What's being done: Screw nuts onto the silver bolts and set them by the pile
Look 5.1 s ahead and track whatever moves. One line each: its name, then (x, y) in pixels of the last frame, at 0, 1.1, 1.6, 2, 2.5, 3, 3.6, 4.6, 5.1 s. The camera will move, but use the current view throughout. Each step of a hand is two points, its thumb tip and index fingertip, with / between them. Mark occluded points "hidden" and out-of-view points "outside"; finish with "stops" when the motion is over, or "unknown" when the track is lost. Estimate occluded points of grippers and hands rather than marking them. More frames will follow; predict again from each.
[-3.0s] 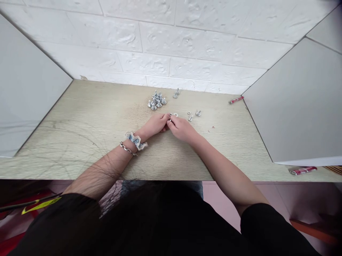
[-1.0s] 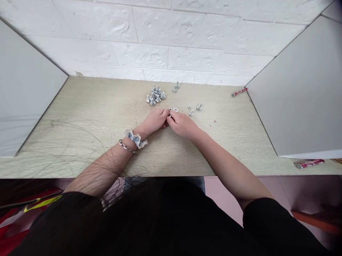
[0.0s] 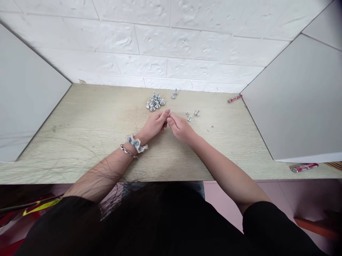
right hand: (166, 118)/(167, 124) (170, 110)/(171, 126) (170, 111)/(172, 125) (170, 110)/(172, 125) (170, 111)/(172, 125) (170, 112)/(173, 125) (170, 112)/(171, 122) (168, 116)/(170, 117) (170, 112)/(173, 123)

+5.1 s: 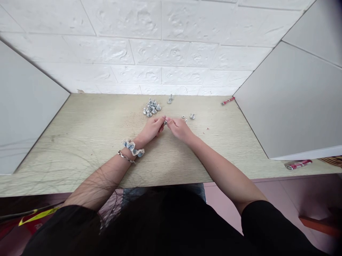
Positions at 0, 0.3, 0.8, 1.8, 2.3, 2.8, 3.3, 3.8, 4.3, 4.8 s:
left hand: (165, 116)/(162, 128) (162, 113)/(161, 124) (165, 117)/(162, 128) (164, 118)/(163, 128) (161, 116)/(162, 124) (163, 119)/(162, 128) (163, 120)/(163, 131) (163, 121)/(162, 132) stops
right hand: (166, 117)/(169, 128) (164, 124)/(164, 121) (165, 120)/(167, 127) (164, 119)/(165, 129) (164, 124)/(163, 121) (163, 121)/(165, 128) stops

